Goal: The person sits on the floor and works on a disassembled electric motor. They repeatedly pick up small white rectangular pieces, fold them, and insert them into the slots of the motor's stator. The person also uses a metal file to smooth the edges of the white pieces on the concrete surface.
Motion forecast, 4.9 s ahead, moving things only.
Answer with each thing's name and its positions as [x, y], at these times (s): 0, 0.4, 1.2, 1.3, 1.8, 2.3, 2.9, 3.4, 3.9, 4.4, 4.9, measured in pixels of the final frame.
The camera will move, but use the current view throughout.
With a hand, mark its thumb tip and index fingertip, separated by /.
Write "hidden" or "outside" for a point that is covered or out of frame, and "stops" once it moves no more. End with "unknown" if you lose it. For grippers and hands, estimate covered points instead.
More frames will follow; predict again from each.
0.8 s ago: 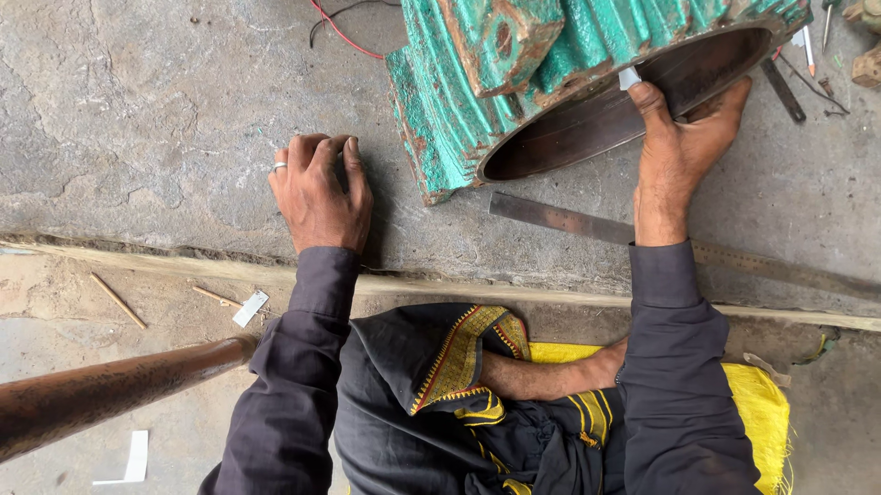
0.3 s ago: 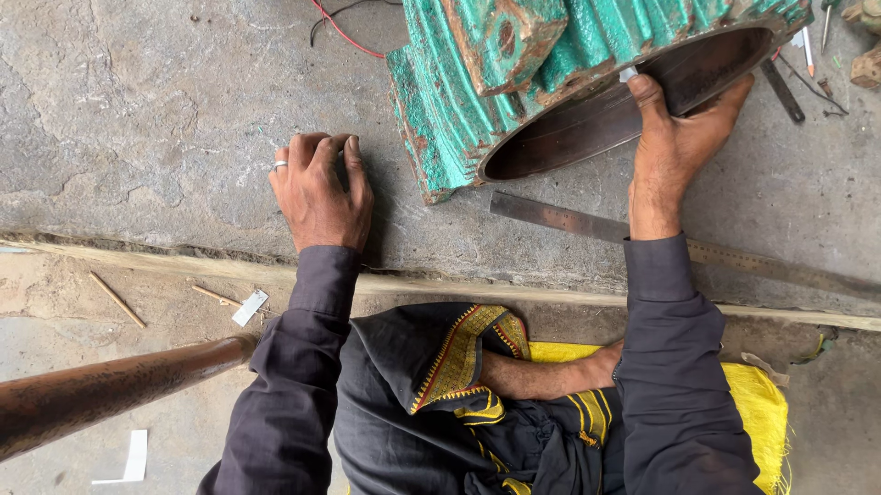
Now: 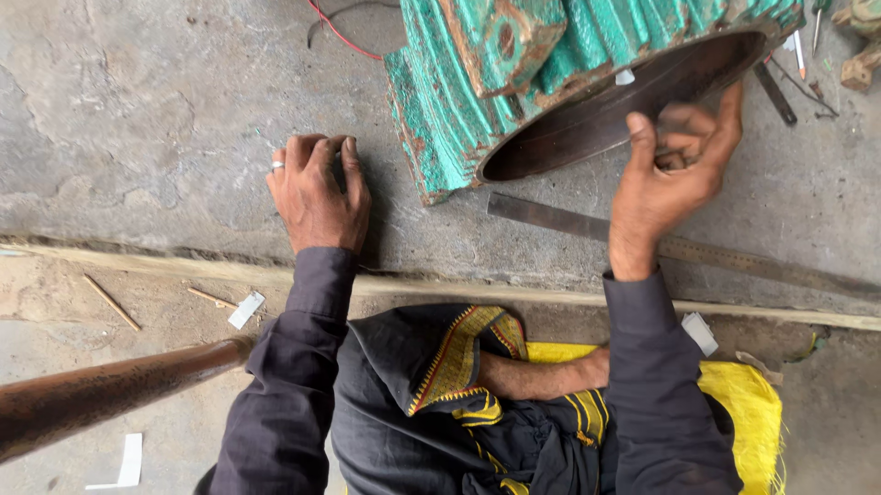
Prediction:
left hand: [349, 146]/[345, 146] [349, 146]/[345, 147] [351, 148]/[347, 147] [351, 148]/[347, 149] [351, 149]/[347, 150] [351, 147]/[347, 146] [352, 145]/[348, 144] [353, 146]/[348, 144] [352, 144]/[346, 143] [351, 141]/[347, 141] [423, 204]/[405, 184]
right hand: [640, 116]/[728, 97] [610, 90]/[640, 77] [617, 85]/[633, 78] [629, 96]/[661, 84] [624, 104]/[769, 70] [633, 101]/[772, 63] [633, 102]/[768, 62] [631, 102]/[762, 63] [629, 102]/[757, 64] [628, 97]/[759, 60] [603, 200]/[715, 170]

